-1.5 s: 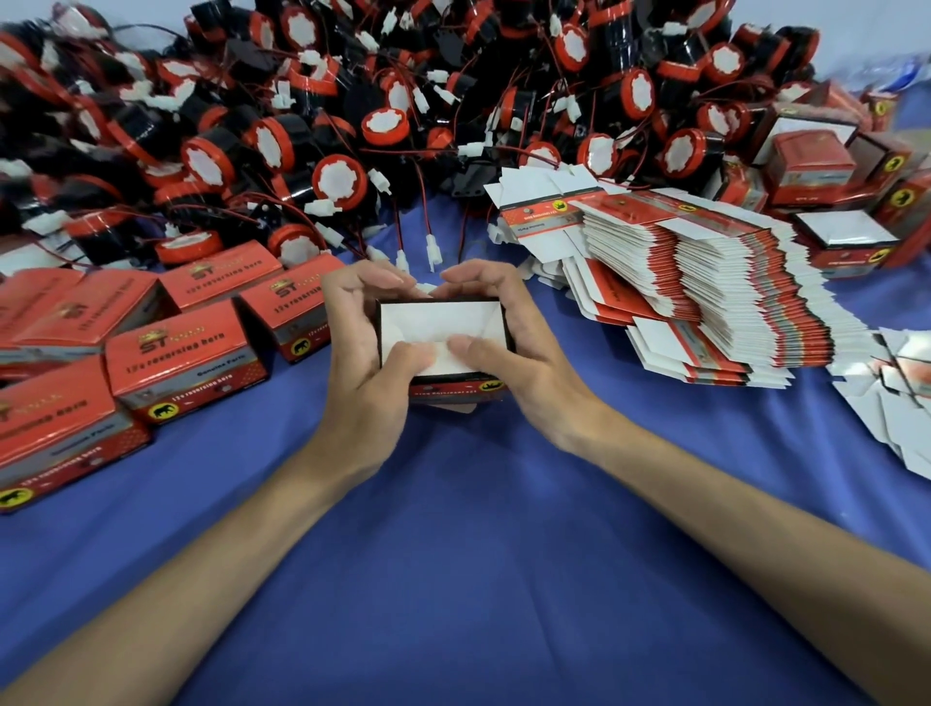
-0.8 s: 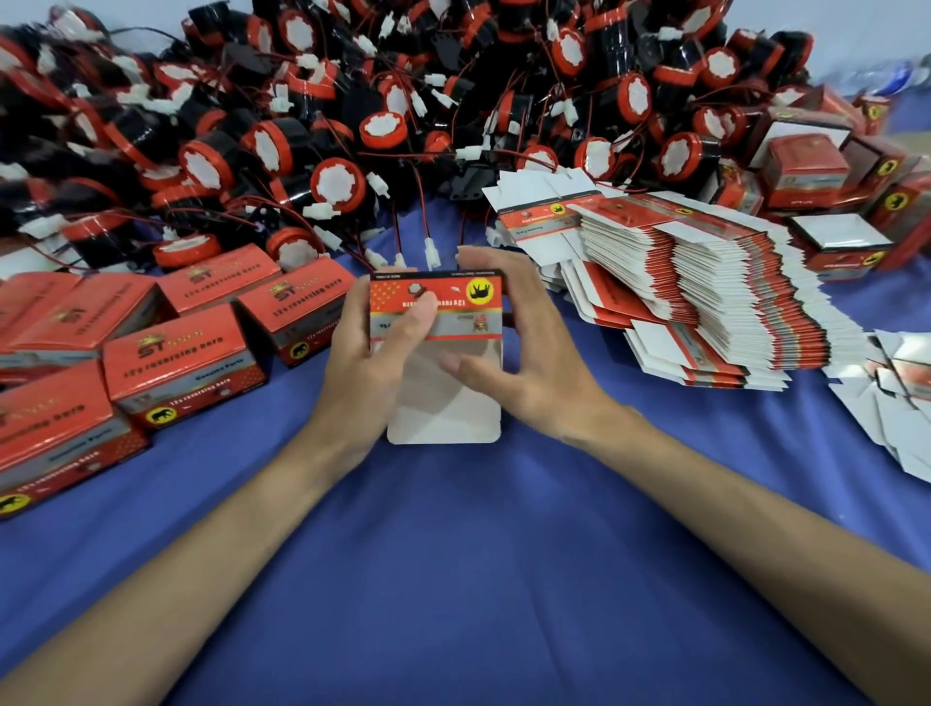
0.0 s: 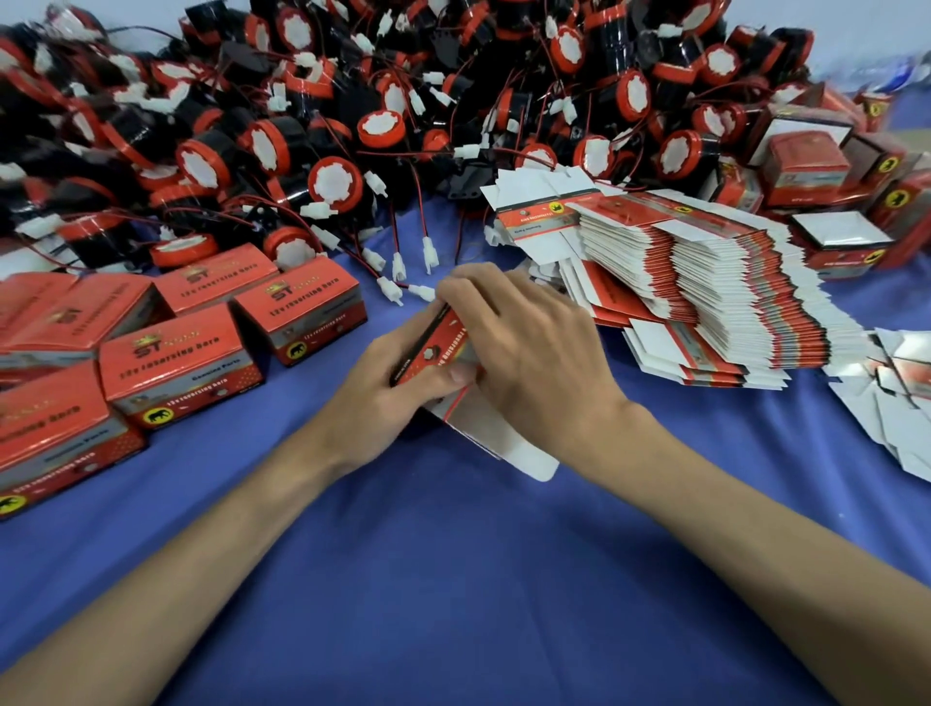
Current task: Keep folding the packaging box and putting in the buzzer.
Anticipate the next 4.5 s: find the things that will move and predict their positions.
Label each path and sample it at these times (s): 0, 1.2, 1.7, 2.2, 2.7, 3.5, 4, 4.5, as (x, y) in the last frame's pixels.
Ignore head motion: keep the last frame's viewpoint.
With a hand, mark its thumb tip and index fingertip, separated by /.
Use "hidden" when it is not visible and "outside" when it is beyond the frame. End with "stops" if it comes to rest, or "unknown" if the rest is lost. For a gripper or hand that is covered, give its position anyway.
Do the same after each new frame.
red cardboard horn box: (454, 367) (392, 321) (396, 306) (403, 300) stops
red and black wired buzzer: (381, 132) (381, 132) (429, 242) (471, 289) (483, 412) (491, 420) (425, 334) (420, 331)
left hand: (477, 369)/(488, 331) (349, 299)/(324, 258) (437, 317)/(328, 241) (423, 327)/(402, 256) (424, 330)/(435, 311) (515, 469)/(508, 375) (457, 363)/(423, 301) (465, 344)/(405, 246)
right hand: (475, 338)/(456, 303) (419, 264)/(411, 276) (482, 290)/(511, 332) (534, 265)/(507, 284) (537, 259)/(516, 333) (535, 268)/(523, 269) (537, 281)/(495, 287) (469, 339)/(456, 299)

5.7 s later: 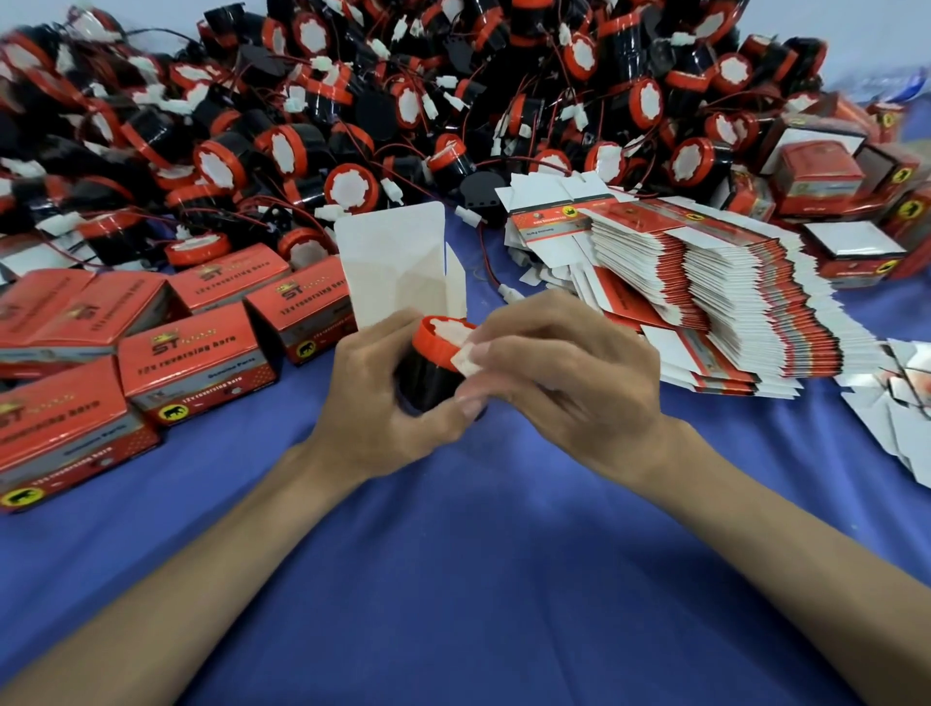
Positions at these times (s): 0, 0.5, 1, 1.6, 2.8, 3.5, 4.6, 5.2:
red cardboard horn box: (399, 284) (399, 284) (399, 284) (399, 284) (389, 301) (388, 293) (405, 295) (435, 299)
red and black wired buzzer: (439, 364) (448, 416) (458, 405) (463, 376) (371, 298) (379, 296) (388, 305) (423, 318)
left hand: (488, 365)/(466, 361) (450, 402)/(451, 344) (449, 351)/(455, 385) (476, 379)/(479, 383) (371, 318)/(361, 297) (366, 317)/(360, 294) (383, 319)/(386, 293) (400, 315)/(402, 242)
right hand: (457, 351)/(459, 325) (439, 397)/(408, 333) (446, 390)/(416, 308) (443, 405)/(424, 277) (410, 311)/(353, 260) (408, 299)/(369, 291) (436, 320)/(433, 319) (481, 321)/(464, 266)

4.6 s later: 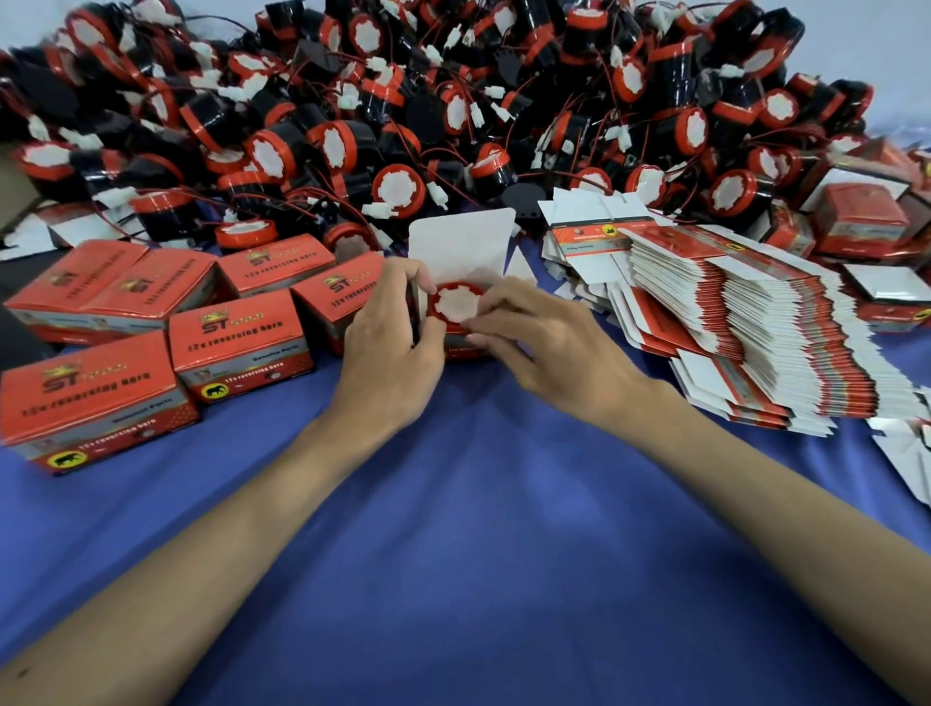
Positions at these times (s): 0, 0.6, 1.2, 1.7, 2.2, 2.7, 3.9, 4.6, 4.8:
red cardboard horn box: (458, 298) (482, 306) (487, 309) (479, 326) (483, 328) (489, 347) stops
red and black wired buzzer: (455, 307) (492, 323) (492, 323) (492, 323) hidden hidden hidden hidden hidden
left hand: (424, 319)/(432, 294) (440, 317)/(450, 246) (456, 302)/(462, 243) (461, 301)/(478, 260) (468, 322)/(453, 248) (489, 328)/(494, 301) (484, 354)/(491, 310) stops
right hand: (477, 325)/(473, 324) (521, 330)/(511, 275) (521, 332)/(500, 289) (523, 332)/(501, 307) (515, 320)/(545, 229) (514, 324)/(502, 294) (521, 353)/(514, 317) (502, 355)/(496, 320) (508, 356)/(495, 329)

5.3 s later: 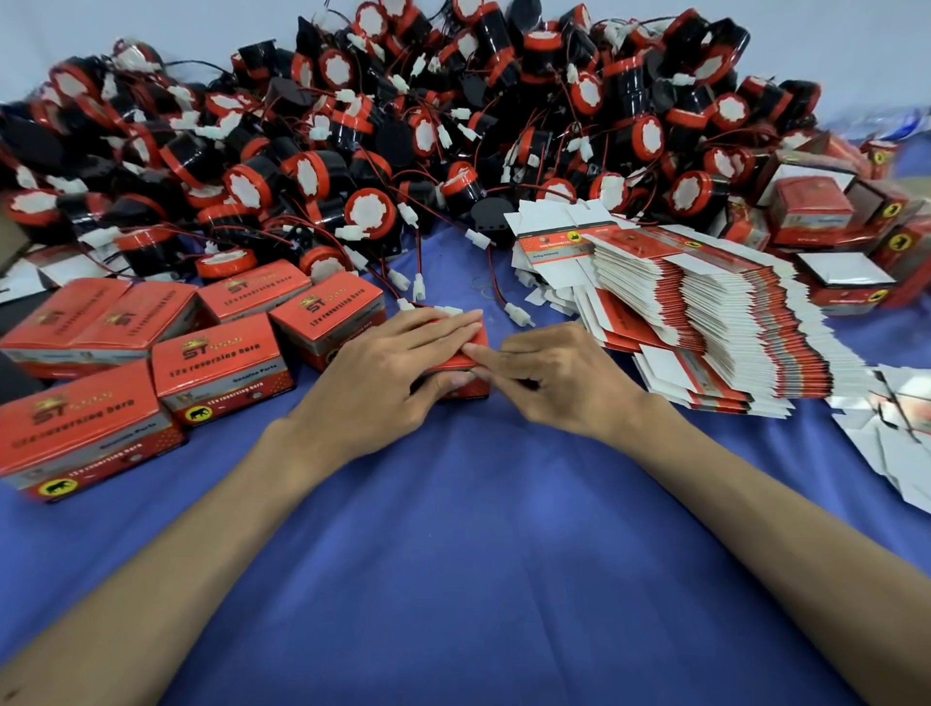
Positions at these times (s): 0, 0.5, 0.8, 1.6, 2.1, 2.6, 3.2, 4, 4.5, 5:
red cardboard horn box: (457, 361) (452, 359) (460, 353) (322, 359) (329, 352) stops
red cardboard horn box: hidden hidden (633, 246) (611, 260) (568, 279) (439, 298) (460, 317) (434, 326) (433, 331) (453, 313)
left hand: (468, 368)/(473, 318) (455, 362)/(468, 321) (447, 354)/(468, 322) (387, 351)/(409, 339) (482, 393)/(508, 385) (446, 302)/(439, 288) (509, 388)/(447, 272) (467, 359)/(425, 296) (455, 341)/(413, 308) (436, 305)/(434, 248)
right hand: (483, 359)/(468, 345) (480, 348)/(481, 348) (480, 349)/(482, 349) (572, 312)/(604, 298) (581, 309)/(581, 277) (490, 318)/(468, 313) (487, 361)/(472, 279) (458, 364)/(428, 304) (480, 381)/(430, 323) (484, 358)/(451, 281)

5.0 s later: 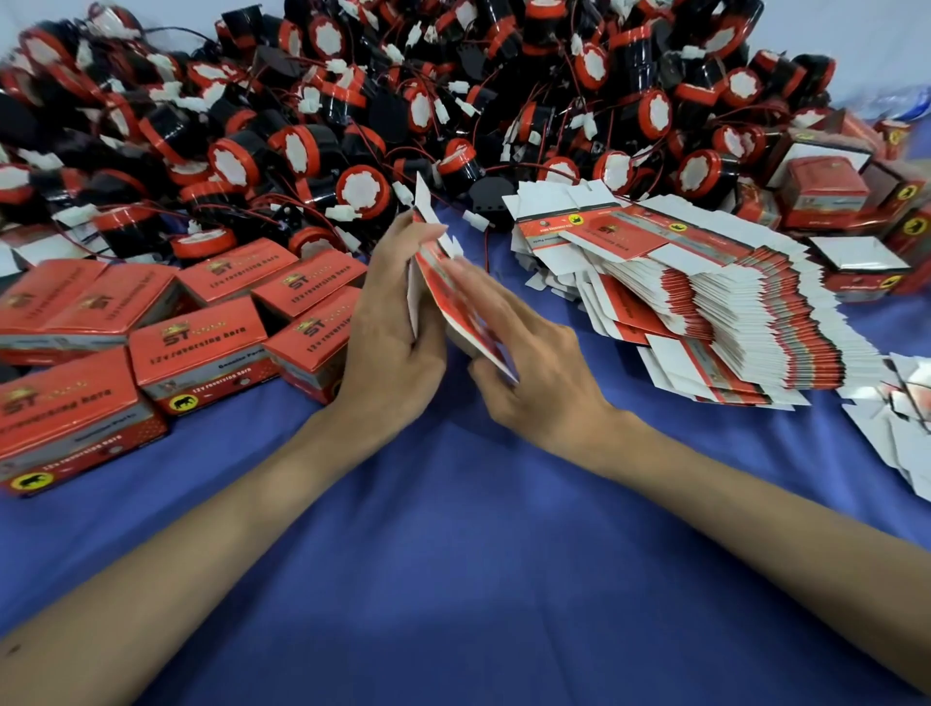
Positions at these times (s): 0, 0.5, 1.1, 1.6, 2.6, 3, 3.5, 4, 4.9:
red cardboard horn box: (451, 298) (485, 295) (480, 303) (457, 313) (472, 346) (469, 367) (467, 365) (475, 379) (481, 374)
left hand: (432, 289)/(430, 228) (454, 335)/(473, 245) (469, 312)/(392, 214) (437, 305)/(424, 251) (446, 287)/(422, 265) (451, 302)/(448, 284) (428, 278)/(434, 285) (434, 284)/(458, 296) (453, 300)/(447, 323)
right hand: (483, 345)/(448, 263) (519, 315)/(517, 233) (490, 331)/(490, 266) (541, 347)/(496, 259) (480, 319)/(511, 225) (486, 313)/(498, 242) (499, 289)/(505, 256) (496, 306)/(499, 302) (507, 291)/(512, 326)

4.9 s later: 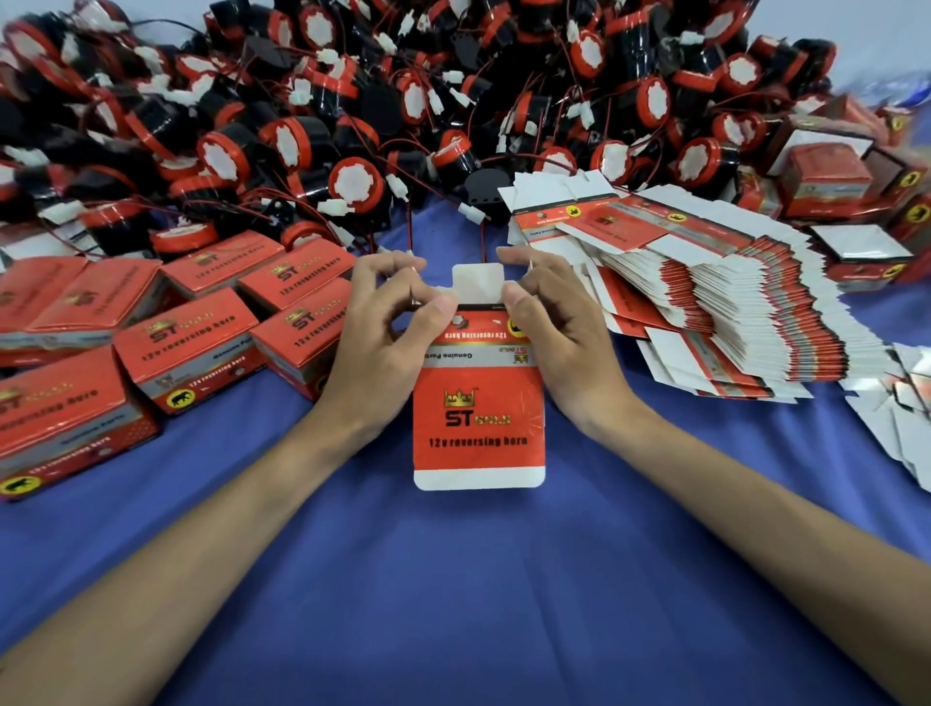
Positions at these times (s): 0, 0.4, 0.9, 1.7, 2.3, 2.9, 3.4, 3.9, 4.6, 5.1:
left hand: (448, 295)/(442, 319) (447, 293)/(443, 305) (454, 292)/(437, 276) (461, 300)/(452, 280) (462, 298)/(459, 282) (482, 330)/(440, 262) (483, 324)/(459, 273) (489, 328)/(473, 275) (481, 324)/(476, 321) (483, 326)/(472, 331)
right hand: (503, 286)/(508, 321) (504, 283)/(503, 264) (496, 285)/(499, 253) (496, 297)/(489, 274) (491, 298)/(482, 288) (514, 282)/(495, 270) (492, 296)/(469, 294) (500, 292)/(471, 298) (497, 288)/(501, 316) (500, 286)/(522, 329)

